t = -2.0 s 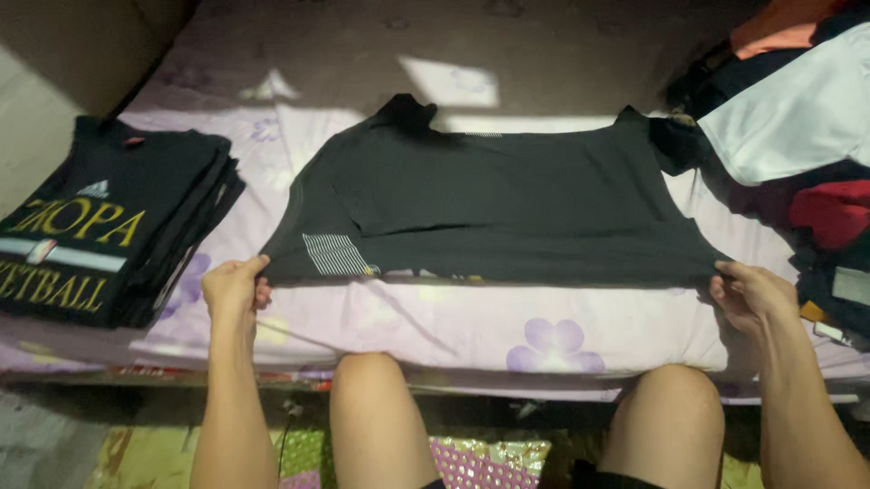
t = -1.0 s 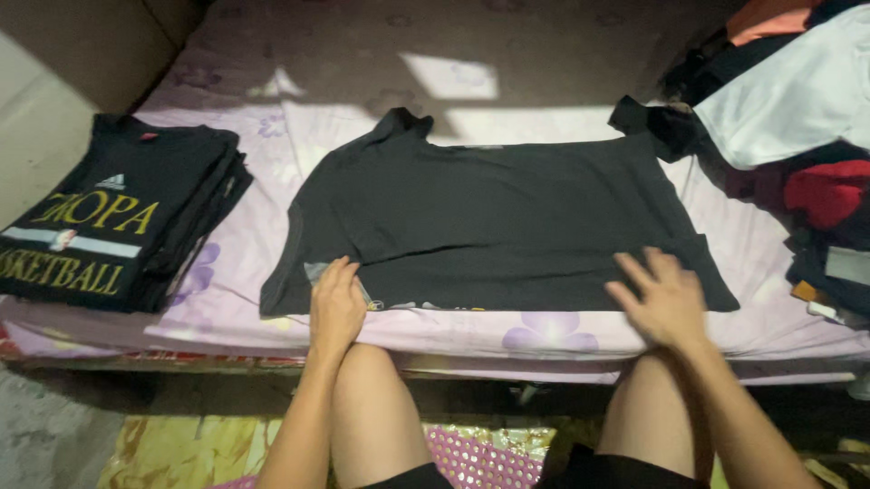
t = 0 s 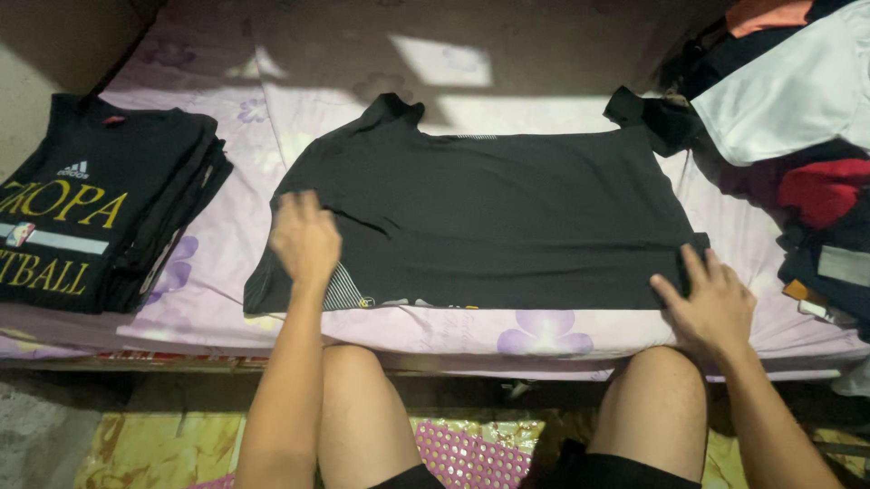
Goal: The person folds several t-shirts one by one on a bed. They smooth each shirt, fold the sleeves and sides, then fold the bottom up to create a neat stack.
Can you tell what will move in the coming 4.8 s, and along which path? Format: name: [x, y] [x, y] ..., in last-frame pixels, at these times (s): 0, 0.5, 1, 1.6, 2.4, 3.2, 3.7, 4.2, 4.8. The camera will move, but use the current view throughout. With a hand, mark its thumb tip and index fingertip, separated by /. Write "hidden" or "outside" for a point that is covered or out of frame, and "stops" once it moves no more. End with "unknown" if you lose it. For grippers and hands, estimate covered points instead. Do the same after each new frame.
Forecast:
black t-shirt with yellow and grey Stylistic print: [470, 221] [476, 216] [474, 217] [474, 217] [474, 217] [476, 219] [482, 242] stops
left hand: [325, 210]/[305, 190] [297, 221]/[284, 223] [364, 238]/[348, 217] [348, 243]/[325, 215] [363, 161]/[352, 146] [317, 115]/[312, 114] [271, 216]/[272, 214] [324, 250]/[333, 247] [374, 251]/[376, 249]
right hand: [657, 284]/[689, 246] [663, 253]/[696, 217] [472, 278]/[473, 242] [546, 274]/[555, 233] [610, 178]/[625, 159] [658, 156]/[670, 139] [687, 240]/[702, 222] [678, 235]/[686, 225] [683, 235]/[692, 225]

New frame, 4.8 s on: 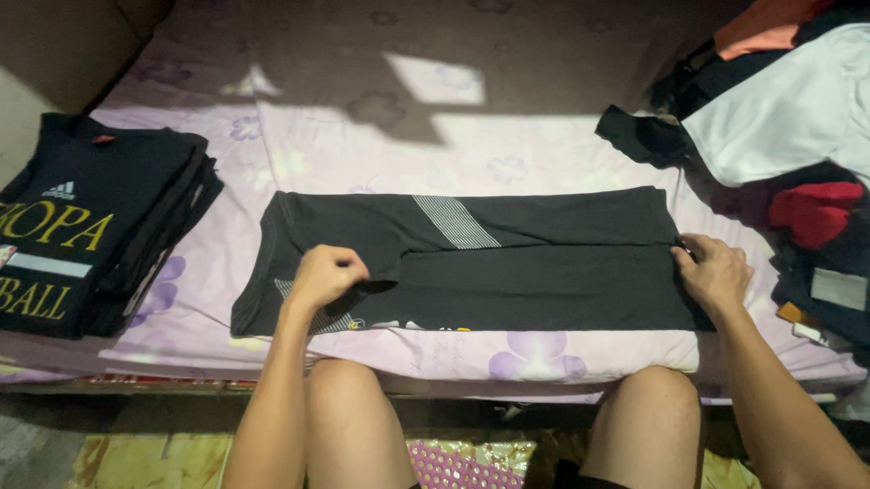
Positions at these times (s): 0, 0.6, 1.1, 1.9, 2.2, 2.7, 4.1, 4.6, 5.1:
black t-shirt with yellow and grey Stylistic print: [472, 262] [467, 257] [464, 261] [455, 262] [452, 261] [460, 264] stops
left hand: [363, 267]/[366, 265] [371, 257]/[360, 239] [319, 288]/[328, 281] [279, 194]/[273, 200] [269, 198]/[251, 196] [301, 272]/[283, 276] [278, 300]/[268, 286] [316, 271]/[313, 245] [323, 261]/[314, 238]
right hand: [675, 251]/[683, 240] [683, 247]/[689, 236] [612, 238]/[626, 211] [350, 250]/[358, 201] [370, 259]/[382, 206] [391, 281]/[395, 247] [375, 283]/[378, 269] [346, 291]/[349, 246] [417, 275]/[428, 234]

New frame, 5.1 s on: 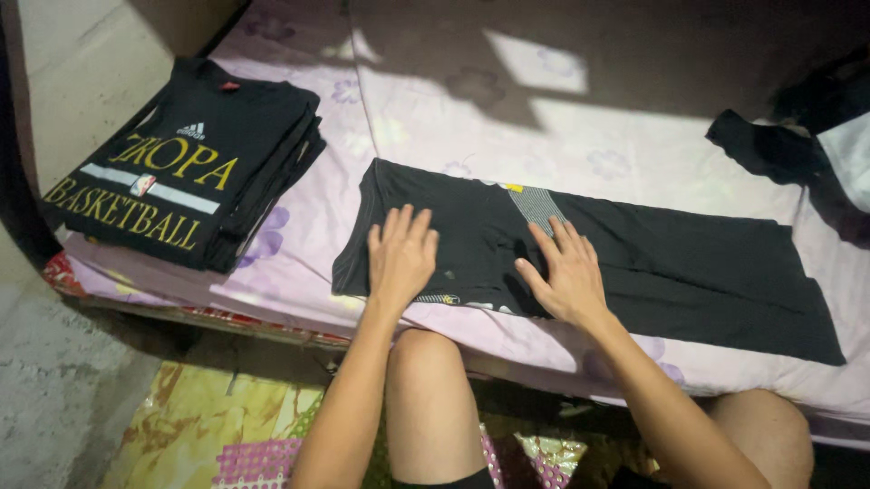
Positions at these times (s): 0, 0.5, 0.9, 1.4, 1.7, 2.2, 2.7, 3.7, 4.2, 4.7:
black t-shirt with yellow and grey Stylistic print: [564, 258] [564, 258] [554, 256] [539, 252] [533, 248] [531, 246] [495, 241] [449, 233] [460, 232] [473, 209]
left hand: [430, 236]/[423, 212] [442, 246]/[433, 220] [589, 250]/[590, 216] [655, 211]/[669, 208] [625, 214]/[653, 216] [608, 209]/[638, 208] [455, 174]/[474, 174] [336, 207]/[325, 207] [356, 209]/[353, 197] [397, 160]/[403, 140]
right hand: [523, 264]/[537, 225] [744, 277]/[776, 261] [779, 281]/[803, 289] [691, 251]/[693, 244] [674, 256]/[689, 220] [631, 243]/[645, 208] [467, 210]/[490, 173] [342, 251]/[368, 203] [387, 234]/[391, 202] [468, 167]/[460, 160]

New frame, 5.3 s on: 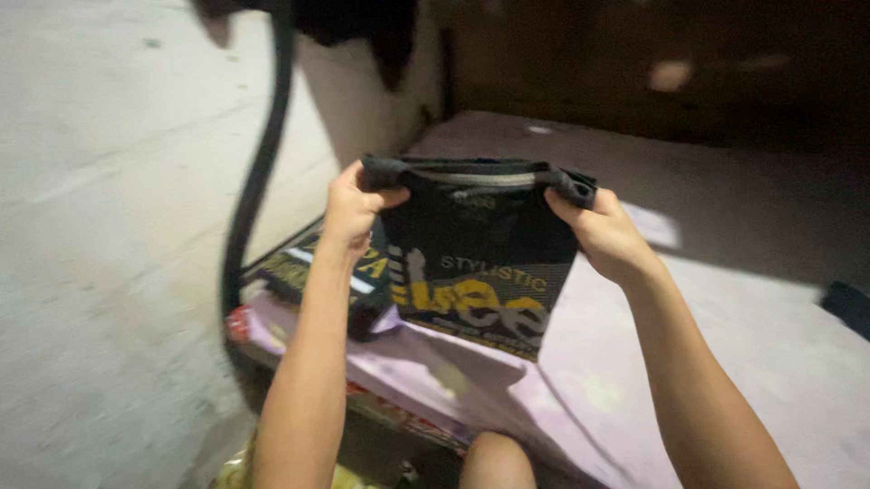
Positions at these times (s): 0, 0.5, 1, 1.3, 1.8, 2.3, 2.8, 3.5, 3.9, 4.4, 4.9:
black t-shirt with yellow and grey Stylistic print: [476, 258] [219, 224] [231, 175] [310, 162] [358, 212] [484, 263] stops
left hand: [404, 198]/[395, 170] [221, 160]/[201, 144] [246, 128]/[223, 117] [309, 124]/[291, 112] [363, 194]/[350, 179] [367, 224]/[348, 218] [358, 224]/[342, 220] [545, 264]/[534, 252] [718, 315]/[702, 302] outside outside
right hand: [549, 193]/[538, 196] [345, 183]/[353, 184] [349, 167]/[351, 167] [402, 160]/[400, 162] [444, 218]/[453, 210] [409, 241]/[442, 227] [438, 252]/[463, 238] [741, 338]/[758, 328] outside outside outside

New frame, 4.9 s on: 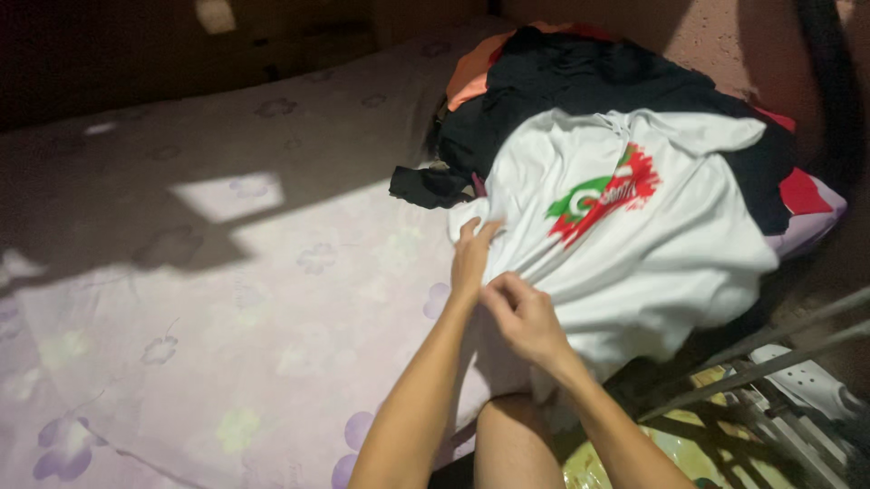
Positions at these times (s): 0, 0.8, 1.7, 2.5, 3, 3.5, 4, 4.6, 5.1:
white t-shirt with green number 1: [618, 238] [364, 337] [294, 362] [212, 464] [228, 332] [253, 341] [253, 341] [258, 341] [246, 354]
left hand: [498, 247]/[486, 218] [213, 282]/[224, 270] [54, 392]/[107, 346] outside [2, 278]/outside outside outside [84, 466]/[66, 479] outside
right hand: [487, 293]/[488, 294] [483, 295]/[474, 273] [450, 306]/[445, 305] [417, 365]/[397, 340] [356, 258]/[376, 215] [413, 334]/[421, 309] [419, 328]/[428, 309] [435, 337]/[436, 325] [447, 329]/[460, 308]

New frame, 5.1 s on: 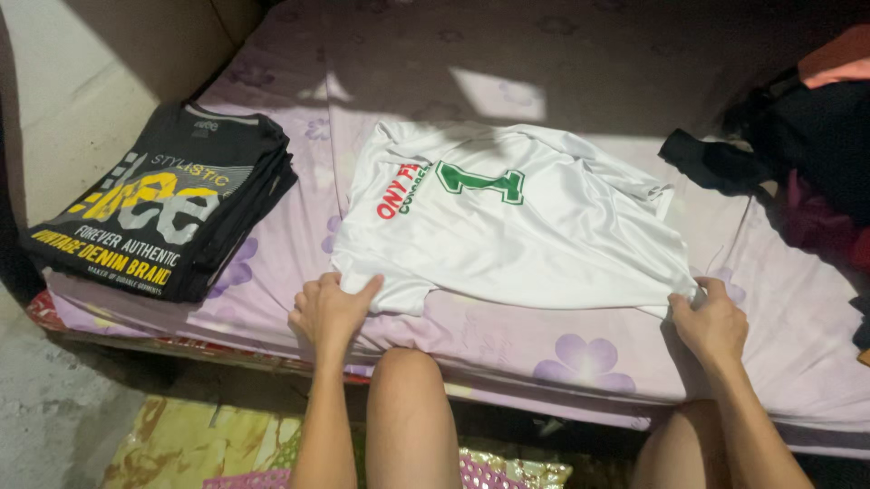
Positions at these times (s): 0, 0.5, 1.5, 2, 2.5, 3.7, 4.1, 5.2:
white t-shirt with green number 1: [503, 220] [505, 229] [516, 233] [513, 239] [517, 229] [515, 225] [511, 218] [521, 229]
left hand: [371, 283]/[337, 280] [323, 267]/[291, 270] [401, 203]/[390, 198] [423, 161]/[415, 142] [408, 110]/[401, 81] [344, 211]/[323, 219] [348, 265]/[328, 272] [389, 310]/[385, 302]
right hand: [676, 295]/[698, 283] [710, 297]/[736, 292] [661, 238]/[677, 230] [658, 190]/[666, 189] [690, 133]/[708, 108] [696, 245]/[716, 259] [703, 264]/[723, 269] [714, 299]/[741, 295]

